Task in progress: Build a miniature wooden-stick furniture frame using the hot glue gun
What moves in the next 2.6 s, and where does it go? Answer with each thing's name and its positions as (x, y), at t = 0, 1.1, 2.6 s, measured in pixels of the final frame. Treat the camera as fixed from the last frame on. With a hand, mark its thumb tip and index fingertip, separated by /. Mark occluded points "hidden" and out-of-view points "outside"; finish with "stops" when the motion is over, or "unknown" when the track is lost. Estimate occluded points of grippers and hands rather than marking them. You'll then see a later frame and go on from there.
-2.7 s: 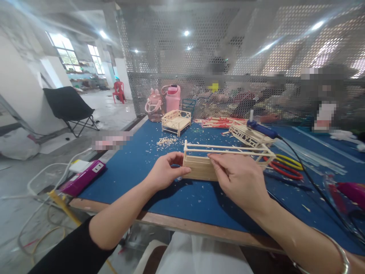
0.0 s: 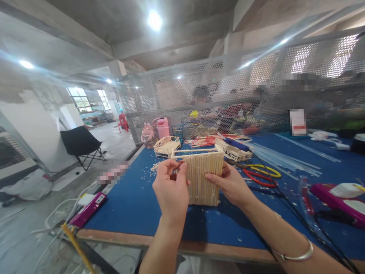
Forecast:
slatted wooden-stick furniture frame: (198, 177) (209, 172) (215, 172)
left hand: (183, 163)/(176, 167) (197, 191)/(190, 173) (203, 196)/(194, 204)
right hand: (204, 175)/(206, 167) (215, 161)/(214, 158) (217, 167)/(216, 158)

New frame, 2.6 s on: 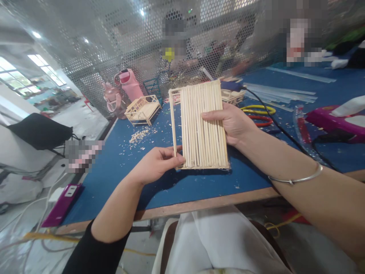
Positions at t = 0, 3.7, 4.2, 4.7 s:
slatted wooden-stick furniture frame: (200, 126) (186, 146) (195, 153) (192, 161)
left hand: (188, 160)/(179, 171) (170, 152)/(163, 148) (157, 126)/(161, 127) (157, 145)/(160, 142)

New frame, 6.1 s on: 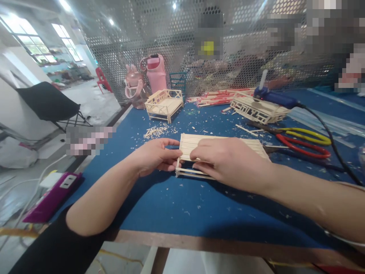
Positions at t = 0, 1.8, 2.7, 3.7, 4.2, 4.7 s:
slatted wooden-stick furniture frame: (220, 155) (216, 153) (222, 149) (225, 149) (225, 161) (213, 161)
left hand: (186, 154)/(184, 148) (184, 128)/(185, 131) (221, 110)/(227, 87) (183, 144)/(171, 135) (179, 185)/(178, 178) (172, 176)/(157, 162)
right hand: (196, 161)/(198, 166) (327, 188)/(312, 193) (286, 181)/(285, 176) (303, 184)/(294, 172) (273, 186)/(273, 179) (271, 195)/(269, 199)

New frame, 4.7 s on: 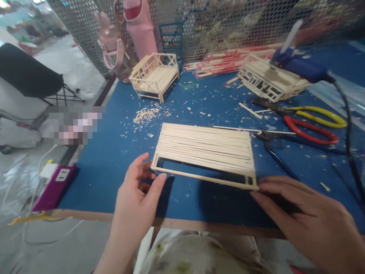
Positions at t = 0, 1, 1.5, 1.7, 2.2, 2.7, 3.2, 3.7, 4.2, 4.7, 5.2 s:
slatted wooden-stick furniture frame: (205, 153) (205, 163) (206, 177) (195, 183) (186, 158) (198, 159) (192, 158) (192, 157) (188, 160) (193, 163) (193, 166)
left hand: (162, 172)/(147, 155) (174, 170)/(146, 142) (176, 172)/(165, 148) (175, 162)/(188, 145) (186, 129)/(204, 131) (219, 144)/(219, 140) (226, 135)/(209, 147) (231, 140)/(216, 154) (143, 127)/(142, 140) (158, 144)/(154, 158) (162, 143)/(157, 156)
right hand: (257, 191)/(254, 192) (259, 155)/(243, 149) (256, 196)/(240, 213) outside/(222, 257) (276, 186)/(263, 191) (277, 187)/(264, 189) (240, 145)/(237, 150) (233, 143)/(241, 156) (224, 161)/(224, 162) unknown

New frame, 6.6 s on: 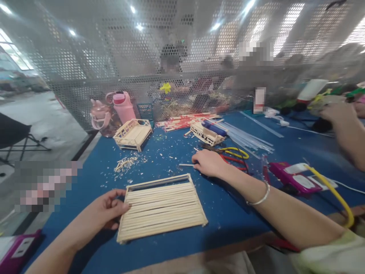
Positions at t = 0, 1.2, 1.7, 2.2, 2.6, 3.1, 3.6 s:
long thin wooden stick: (193, 165) (173, 143) (209, 121) (169, 183) (168, 187) (172, 187) (231, 165)
left hand: (134, 201)/(128, 197) (149, 152)/(148, 161) (155, 161)/(152, 161) (128, 186)/(129, 185) (129, 190)/(131, 186) (127, 182)/(129, 175) (184, 182)/(184, 195)
right hand: (192, 166)/(194, 167) (202, 147)/(199, 153) (182, 150)/(178, 159) (185, 182)/(182, 184) (178, 184)/(177, 187) (181, 182)/(180, 184) (193, 173)/(190, 173)

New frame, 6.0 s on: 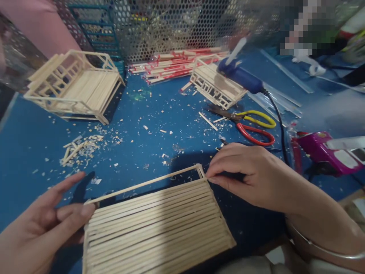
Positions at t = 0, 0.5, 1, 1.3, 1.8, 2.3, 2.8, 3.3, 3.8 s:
long thin wooden stick: (151, 193) (151, 195) (151, 192) (149, 191) outside hidden hidden hidden hidden
blue-handled cutting pliers: hidden hidden hidden hidden hidden (248, 157) hidden hidden (283, 206)
right hand: (210, 174)/(207, 183) (208, 175)/(208, 184) (204, 178)/(204, 183) (204, 170)/(202, 175) (267, 215)/(235, 195) (261, 175)/(258, 183) unknown

